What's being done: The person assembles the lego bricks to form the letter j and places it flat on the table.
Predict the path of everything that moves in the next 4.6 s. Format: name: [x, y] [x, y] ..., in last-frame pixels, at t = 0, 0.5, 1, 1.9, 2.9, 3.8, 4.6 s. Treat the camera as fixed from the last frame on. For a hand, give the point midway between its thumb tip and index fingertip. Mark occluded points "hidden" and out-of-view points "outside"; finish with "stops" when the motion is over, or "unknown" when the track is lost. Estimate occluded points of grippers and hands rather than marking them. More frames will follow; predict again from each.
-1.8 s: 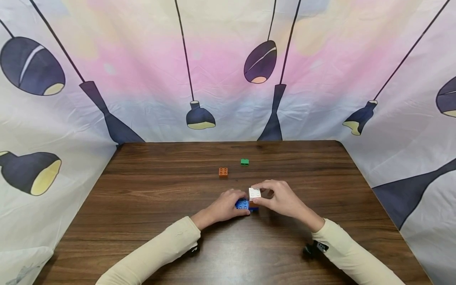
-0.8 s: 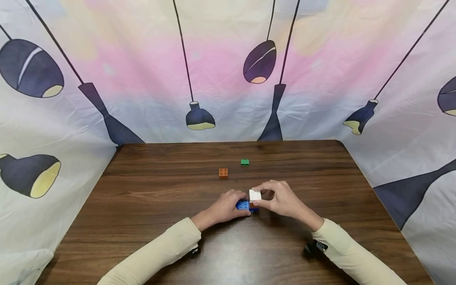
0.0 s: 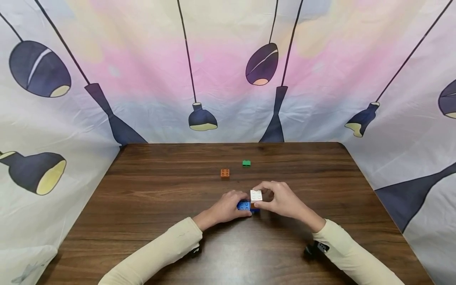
orange lego brick: [224, 173] [224, 173] [224, 173] [224, 173] [224, 173] [227, 172] [243, 169]
right hand: [248, 199] [252, 186] [248, 176] [232, 172] [220, 174] [222, 173] [237, 169]

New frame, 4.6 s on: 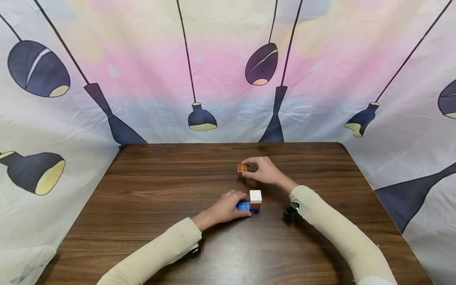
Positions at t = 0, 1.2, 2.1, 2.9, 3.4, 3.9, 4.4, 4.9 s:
orange lego brick: [242, 169] [254, 177] [256, 190] stops
left hand: [245, 209] [245, 209] [245, 209] [245, 209] [245, 209] [244, 208] [233, 207] [231, 205]
right hand: [236, 169] [247, 179] [250, 192] [250, 195] [250, 194] stops

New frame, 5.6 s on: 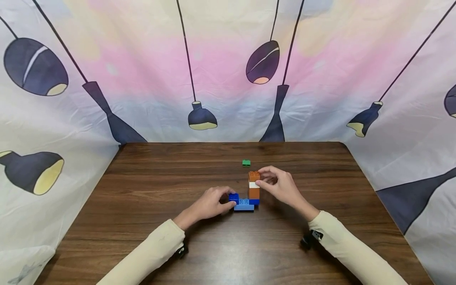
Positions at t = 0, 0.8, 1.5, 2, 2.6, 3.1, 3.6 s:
right hand: [251, 179] [248, 173] [247, 175] [250, 171] [247, 159] [241, 162] [243, 165]

